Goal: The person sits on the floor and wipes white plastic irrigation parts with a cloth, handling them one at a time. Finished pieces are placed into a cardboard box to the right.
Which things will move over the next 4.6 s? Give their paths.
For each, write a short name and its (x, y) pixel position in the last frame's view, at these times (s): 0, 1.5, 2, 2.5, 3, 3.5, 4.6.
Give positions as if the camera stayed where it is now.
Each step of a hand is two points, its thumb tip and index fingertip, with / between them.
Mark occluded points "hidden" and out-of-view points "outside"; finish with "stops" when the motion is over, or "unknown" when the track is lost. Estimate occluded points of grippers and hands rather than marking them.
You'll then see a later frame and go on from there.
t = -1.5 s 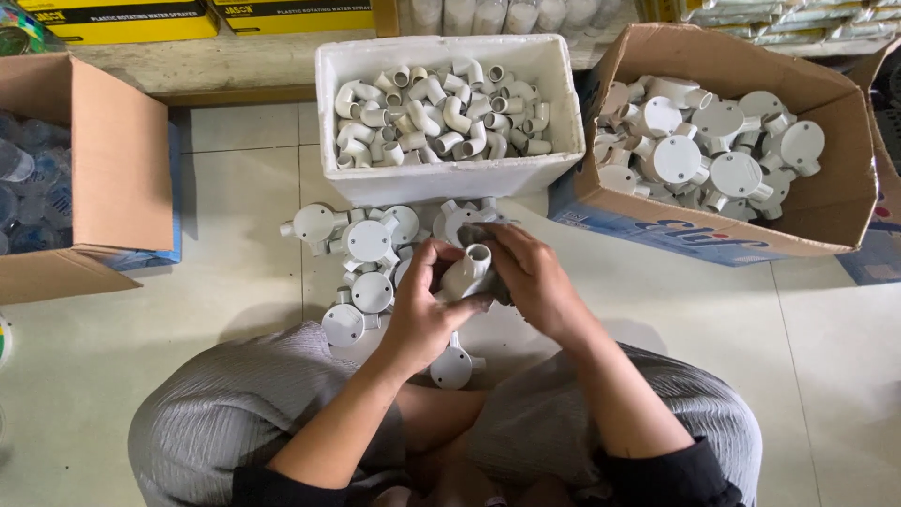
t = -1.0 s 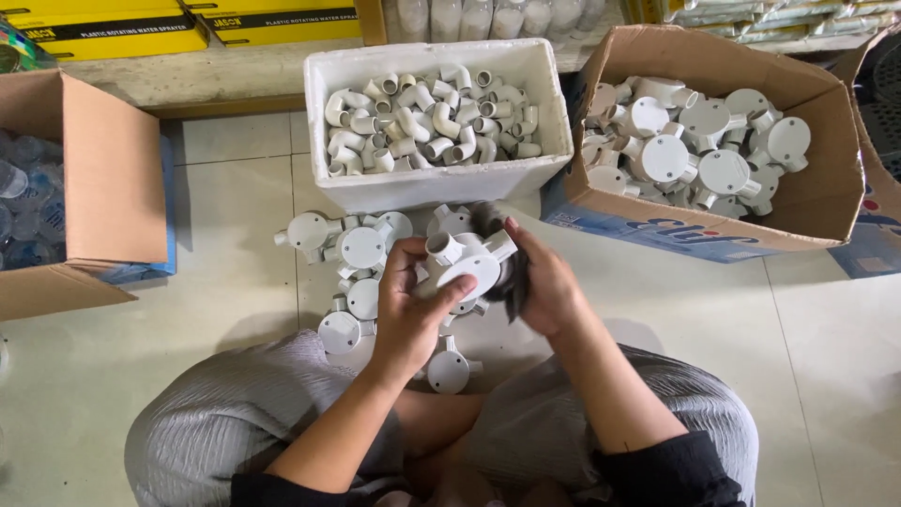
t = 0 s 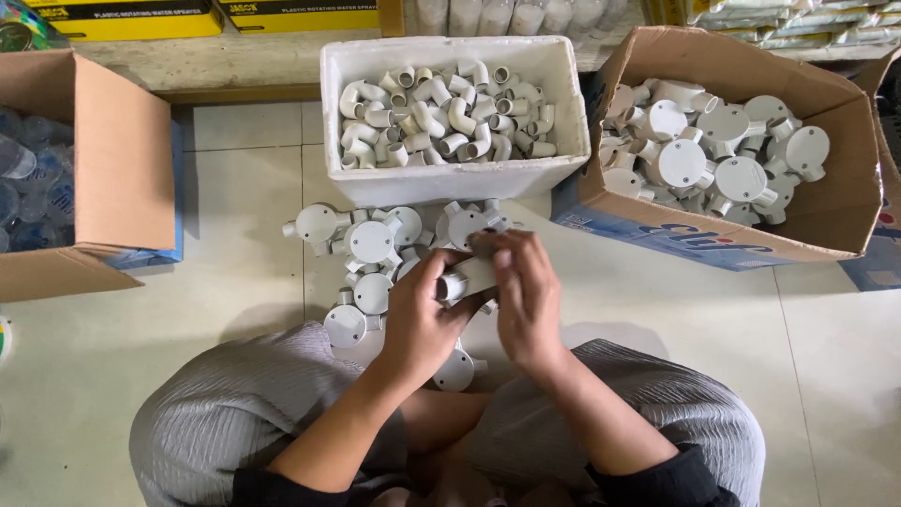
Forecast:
gray wiping cloth: (489, 248) (552, 246) (729, 189) (598, 214) (430, 259) (428, 255) (436, 260)
white round plastic junction fitting: (469, 277) (469, 275) (709, 157) (778, 159) stops
white round plastic junction fitting: (453, 369) (453, 369) (480, 360) (502, 352) (457, 245) (458, 239) (447, 245)
left hand: (486, 291)/(472, 258) (454, 249)/(485, 268) (490, 351)/(451, 336) (523, 377)/(475, 332) (410, 232)/(466, 222) (415, 224)/(462, 225) (409, 221)/(449, 213)
right hand: (504, 250)/(480, 239) (534, 213)/(539, 223) (703, 168)/(740, 165) (620, 182)/(594, 184) (424, 306)/(414, 261) (423, 303)/(417, 264) (444, 312)/(433, 262)

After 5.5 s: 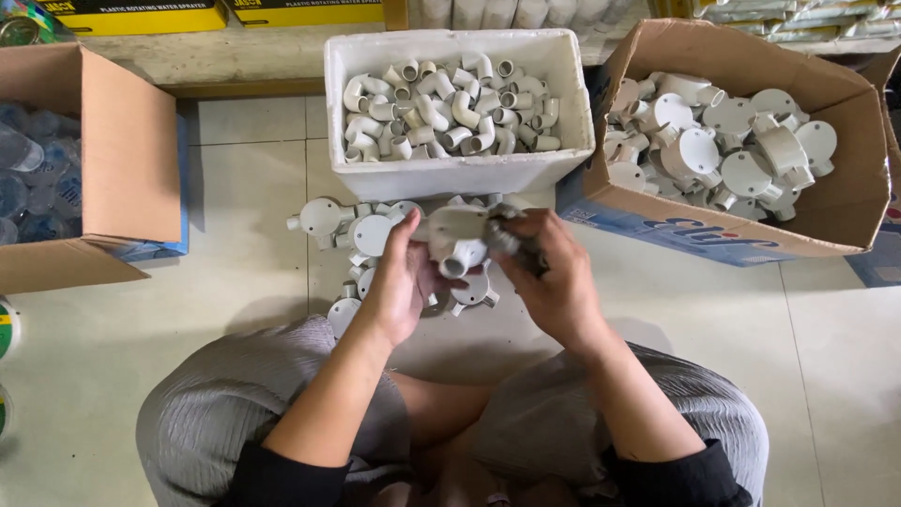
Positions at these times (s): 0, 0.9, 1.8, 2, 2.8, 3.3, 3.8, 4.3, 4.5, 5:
gray wiping cloth: (512, 239) (435, 246) (493, 240) (452, 258) (512, 223) (493, 228) (511, 231) (501, 240) (497, 228) (510, 237)
white round plastic junction fitting: (458, 237) (469, 232) (469, 271) (472, 271) (485, 271) (479, 256) (426, 228) (486, 273) (483, 274) (480, 260)
left hand: (411, 210)/(467, 221) (414, 220)/(458, 218) (447, 255)/(461, 245) (433, 236)/(469, 238) (517, 294)/(480, 245) (498, 273)/(477, 238) (436, 225)/(420, 211) (506, 298)/(481, 260) (500, 285)/(470, 255) (491, 275)/(470, 234)
right hand: (497, 248)/(508, 228) (422, 302)/(420, 259) (510, 251)/(503, 222) (460, 291)/(456, 271) (521, 218)/(514, 217) (516, 229)/(495, 220) (528, 224)/(511, 228) (520, 223)/(517, 227) (511, 215)/(486, 228) (518, 214)/(511, 225)

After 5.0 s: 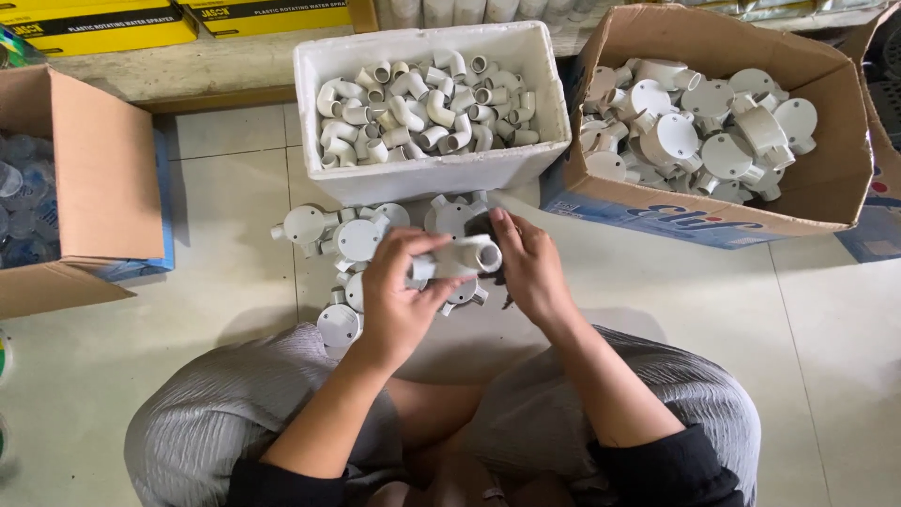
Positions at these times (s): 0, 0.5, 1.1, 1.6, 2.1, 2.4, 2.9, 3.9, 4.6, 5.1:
gray wiping cloth: (489, 232) (513, 238) (636, 178) (425, 255) (415, 252) (435, 273) (452, 241) (446, 296) (443, 243) (434, 246)
white round plastic junction fitting: (458, 258) (450, 240) (714, 100) stops
white round plastic junction fitting: (462, 287) (462, 287) (455, 270) (444, 233) (442, 231) (385, 210) (439, 253) (415, 240) (414, 248) (384, 215)
left hand: (468, 272)/(443, 233) (453, 247)/(426, 228) (465, 301)/(472, 276) (418, 217)/(455, 215) (397, 206)/(447, 207) (325, 188)/(374, 171) (413, 226)/(453, 218) (418, 236)/(397, 219) (417, 214)/(455, 232) (360, 202)/(378, 188)
right hand: (493, 209)/(490, 221) (475, 228)/(480, 210) (620, 157)/(640, 142) (412, 299)/(410, 245) (410, 295)/(406, 251) (456, 291)/(449, 307) (462, 257)/(448, 214) (448, 271)/(435, 246) (440, 278)/(435, 224) (426, 272)/(424, 236)

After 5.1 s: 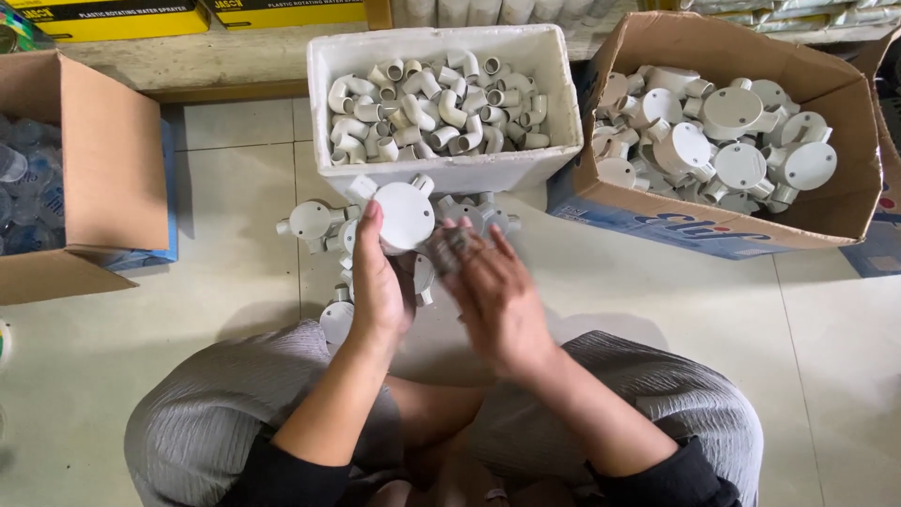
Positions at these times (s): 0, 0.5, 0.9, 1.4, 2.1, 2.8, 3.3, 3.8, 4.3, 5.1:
gray wiping cloth: (449, 249) (479, 297) (464, 256) (489, 219) (480, 254) (478, 284) (488, 240) (488, 228) (623, 227) (592, 197)
white round plastic junction fitting: (400, 215) (449, 240) (448, 208) (459, 247) (441, 251) (424, 232) (466, 265) (480, 297) (623, 188) (750, 150)
white round plastic junction fitting: (414, 275) (414, 275) (414, 275) (414, 275) (414, 275) (414, 275) (414, 275) (414, 275) (414, 275) (469, 269)
left hand: (376, 202)/(392, 188) (423, 218)/(446, 206) (452, 224)/(441, 188) (433, 233)/(469, 228) (402, 219)/(433, 226) (407, 212)/(408, 217) (493, 292)/(463, 266) (444, 237)/(473, 252) (442, 218)/(418, 234) (477, 263)/(460, 248)
right hand: (440, 274)/(440, 238) (463, 253)/(455, 284) (466, 272)/(469, 226) (486, 242)/(491, 184) (488, 258)/(473, 203) (519, 244)/(502, 251) (477, 241)/(491, 258) (472, 231)/(490, 211) (678, 171)/(649, 173) (622, 163)/(592, 156)

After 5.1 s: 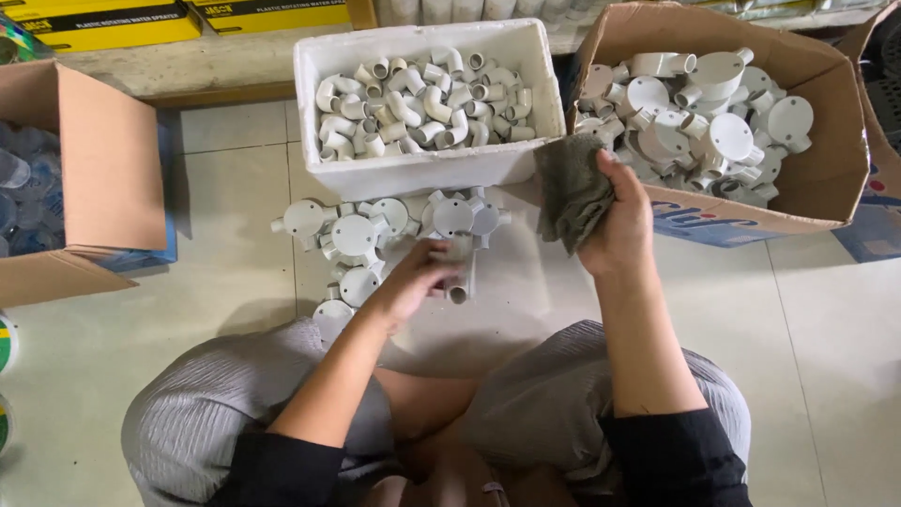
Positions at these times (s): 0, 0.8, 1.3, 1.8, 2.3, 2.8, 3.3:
gray wiping cloth: (572, 190) (419, 245) (477, 239) (453, 217) (455, 217) (414, 249) (469, 258)
white round plastic junction fitting: (456, 265) (418, 228) (411, 218) (426, 242) (432, 256) (421, 214) (436, 260)
left hand: (464, 258)/(449, 246) (400, 207)/(445, 206) (359, 196)/(403, 186) (416, 220)/(461, 217) (415, 221)/(446, 217) (374, 194)/(414, 187) (395, 224)/(427, 218)
right hand: (599, 156)/(571, 151) (412, 279)/(406, 234) (492, 254)/(473, 234) (432, 256)/(427, 216) (443, 250)/(439, 201) (412, 293)/(402, 256) (487, 238)/(468, 201)

